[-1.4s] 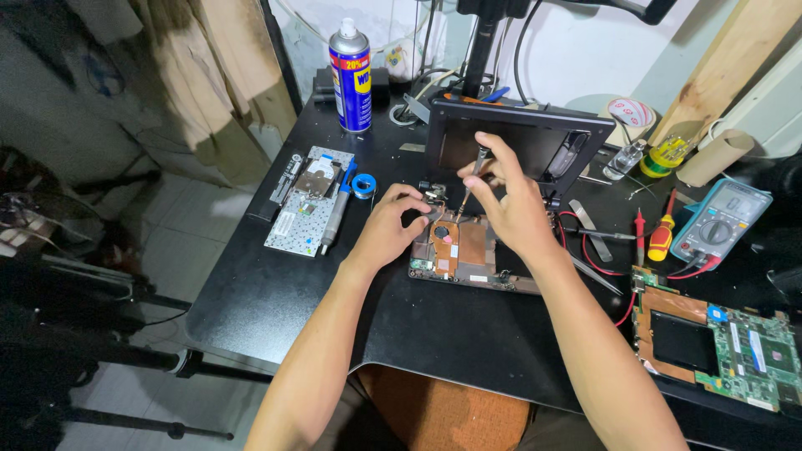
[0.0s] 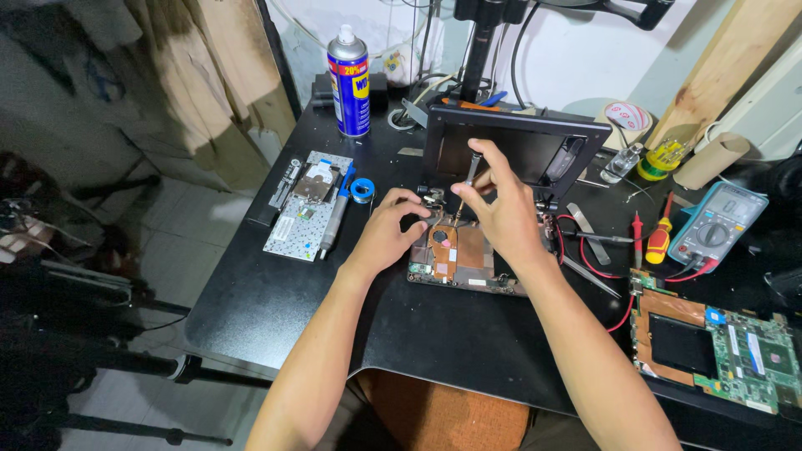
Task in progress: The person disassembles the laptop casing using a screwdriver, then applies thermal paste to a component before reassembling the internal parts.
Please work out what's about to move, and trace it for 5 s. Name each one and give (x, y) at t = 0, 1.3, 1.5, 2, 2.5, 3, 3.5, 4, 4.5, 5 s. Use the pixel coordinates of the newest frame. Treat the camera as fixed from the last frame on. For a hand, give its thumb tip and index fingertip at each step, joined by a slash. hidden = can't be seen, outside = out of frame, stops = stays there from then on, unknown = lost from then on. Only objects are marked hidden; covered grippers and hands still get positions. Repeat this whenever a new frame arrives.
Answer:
silver precision screwdriver: (467, 185) (427, 191) (416, 184) (410, 185) (445, 194) (489, 194) (502, 194) stops
left hand: (424, 228)/(426, 215) (347, 175)/(348, 168) (344, 175)/(346, 168) (348, 176)/(348, 168) (396, 195)/(390, 172) (407, 202)/(409, 187) (421, 213)/(429, 197) (433, 218)/(436, 209) (433, 216)/(430, 211) (434, 217)/(427, 214)
right hand: (453, 189)/(473, 141) (419, 197)/(420, 187) (413, 191)/(413, 184) (409, 190)/(409, 183) (450, 195)/(454, 178) (511, 194)/(527, 176) (526, 184)/(550, 170) stops

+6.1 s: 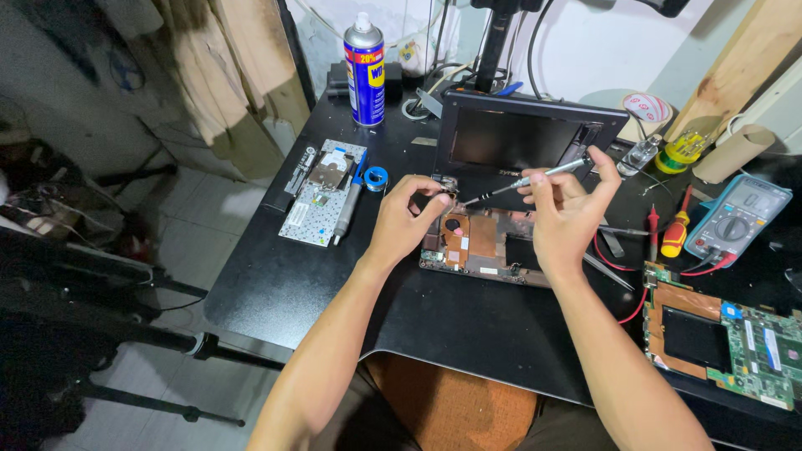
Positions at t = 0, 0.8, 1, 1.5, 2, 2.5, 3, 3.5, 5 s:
silver precision screwdriver: (524, 183) (484, 206) (483, 206) (470, 203) (456, 199) (454, 198) (462, 198) (459, 200) (456, 202)
left hand: (446, 201)/(439, 190) (444, 222)/(436, 203) stops
right hand: (537, 175)/(590, 148) (483, 211)/(514, 172) (481, 212)/(514, 174) (467, 215)/(494, 166) (456, 209)/(467, 159) (454, 214)/(466, 162) (460, 204)/(475, 159) (452, 212)/(472, 162) (455, 216)/(470, 166)

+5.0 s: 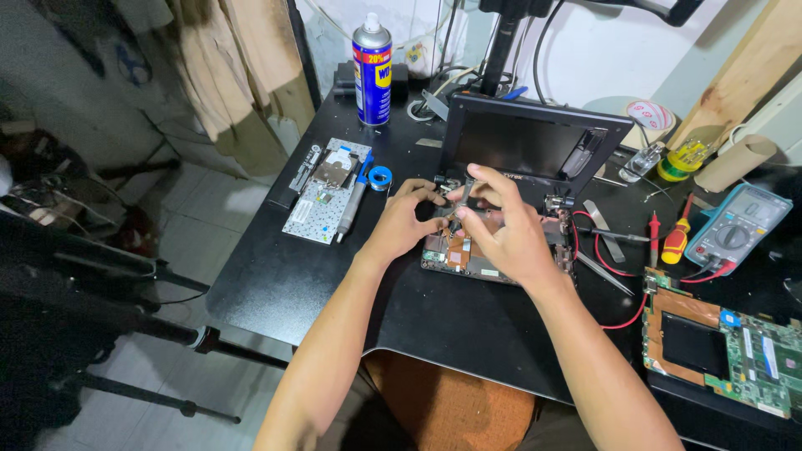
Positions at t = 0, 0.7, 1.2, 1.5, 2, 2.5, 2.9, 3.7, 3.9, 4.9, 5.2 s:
silver precision screwdriver: (462, 204) (462, 205) (464, 202) (461, 202) (463, 203) (458, 204) (464, 205) (461, 203) (462, 203) (468, 198) (466, 164)
left hand: (446, 225)/(441, 202) (446, 224)/(441, 202) (447, 224)/(441, 201) (446, 224)/(440, 201) (446, 225)/(441, 202) (445, 224)/(440, 202) (447, 224)/(441, 202) (447, 225)/(442, 201) (447, 227)/(442, 203) (447, 220)/(441, 201) (419, 188)/(419, 182)
right hand: (461, 218)/(478, 169) (451, 217)/(476, 166) (457, 217)/(481, 165) (458, 217)/(475, 165) (454, 218)/(481, 165) (450, 217)/(473, 167) (450, 215)/(475, 167) (461, 215)/(475, 169) (459, 214)/(477, 167) (462, 207)/(493, 158) (459, 166)/(465, 147)

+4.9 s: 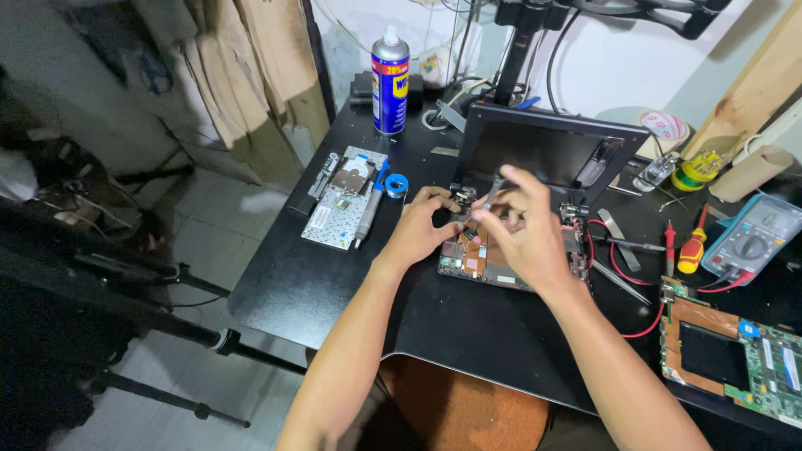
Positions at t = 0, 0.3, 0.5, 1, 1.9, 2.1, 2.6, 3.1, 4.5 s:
silver precision screwdriver: (485, 207) (484, 173) (457, 178) (447, 178) (527, 193) (544, 197) (539, 202) stops
left hand: (461, 227)/(455, 209) (433, 195)/(434, 189) (417, 186)/(416, 180) (395, 177)/(394, 172) (452, 205)/(455, 184) (466, 213)/(472, 194) (467, 212)/(471, 197) (469, 212)/(467, 205) (472, 216)/(471, 210)
right hand: (478, 216)/(510, 168) (477, 176)/(483, 156) (453, 186)/(450, 168) (444, 185)/(440, 171) (547, 192)/(555, 185) (570, 196)/(574, 188) (562, 200)/(564, 193) (561, 201)/(562, 193) (551, 207)/(605, 180)

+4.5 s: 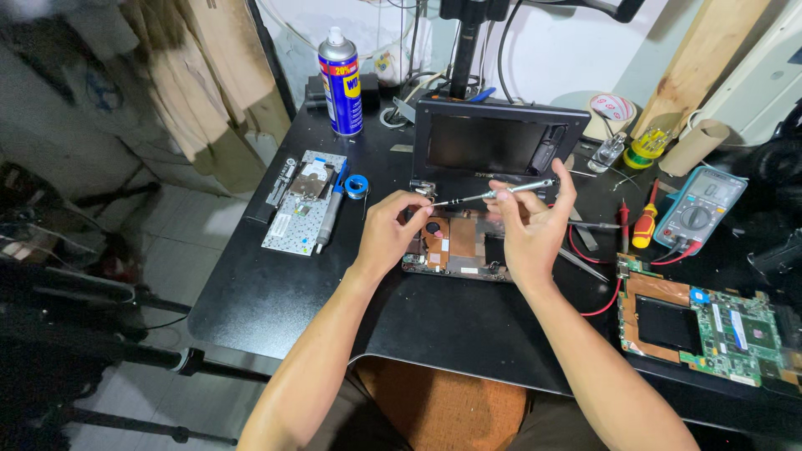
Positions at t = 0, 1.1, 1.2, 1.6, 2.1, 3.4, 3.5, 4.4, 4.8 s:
silver precision screwdriver: (494, 194) (502, 191) (506, 190) (479, 219) (468, 227) (455, 234) (452, 227) (461, 232) (465, 231)
left hand: (430, 209)/(428, 203) (444, 217)/(437, 198) (439, 214)/(431, 193) (412, 204)/(408, 192) (411, 210)/(410, 196) stops
right hand: (503, 193)/(552, 162) (505, 194)/(564, 165) (508, 194)/(567, 162) (476, 225)/(514, 179) (464, 232)/(494, 186) (443, 242)/(463, 195) (451, 236)/(464, 188) (443, 239)/(471, 191) (443, 238)/(477, 189)

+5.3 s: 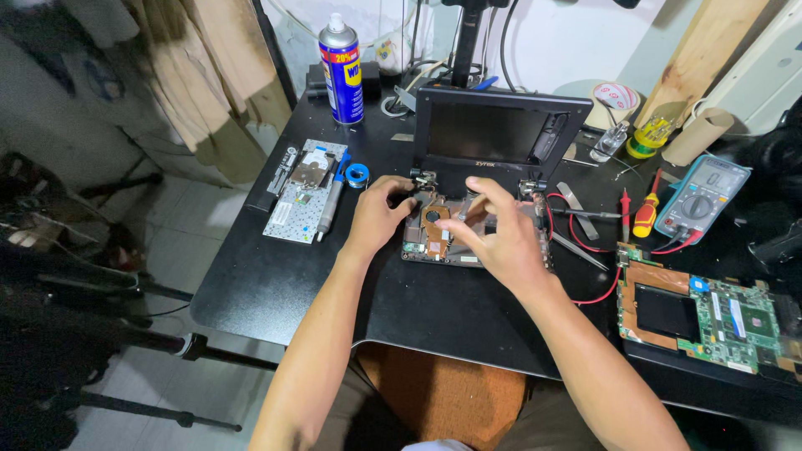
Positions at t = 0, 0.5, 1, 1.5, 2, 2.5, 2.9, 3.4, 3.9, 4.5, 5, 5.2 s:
silver precision screwdriver: (459, 218) (455, 220) (458, 220) (456, 218) (456, 217) (455, 217) (451, 217) (450, 216) (483, 198) (577, 185) (574, 188) (578, 194)
left hand: (413, 201)/(410, 187) (412, 201)/(411, 187) (413, 201)/(410, 188) (413, 202)/(410, 189) (412, 201)/(409, 188) (412, 202)/(409, 188) (413, 202)/(410, 189) (413, 202)/(411, 189) (416, 201)/(412, 187) (415, 198)/(416, 185) (420, 204)/(430, 192) (419, 203)/(433, 183)
right hand: (445, 226)/(472, 176) (447, 229)/(469, 180) (445, 226)/(472, 179) (444, 228)/(469, 177) (446, 226)/(473, 176) (445, 227)/(472, 178) (443, 225)/(467, 177) (443, 228)/(464, 178) (473, 204)/(510, 155) (572, 199)/(581, 186) (575, 212)/(571, 192) (576, 185)/(584, 166)

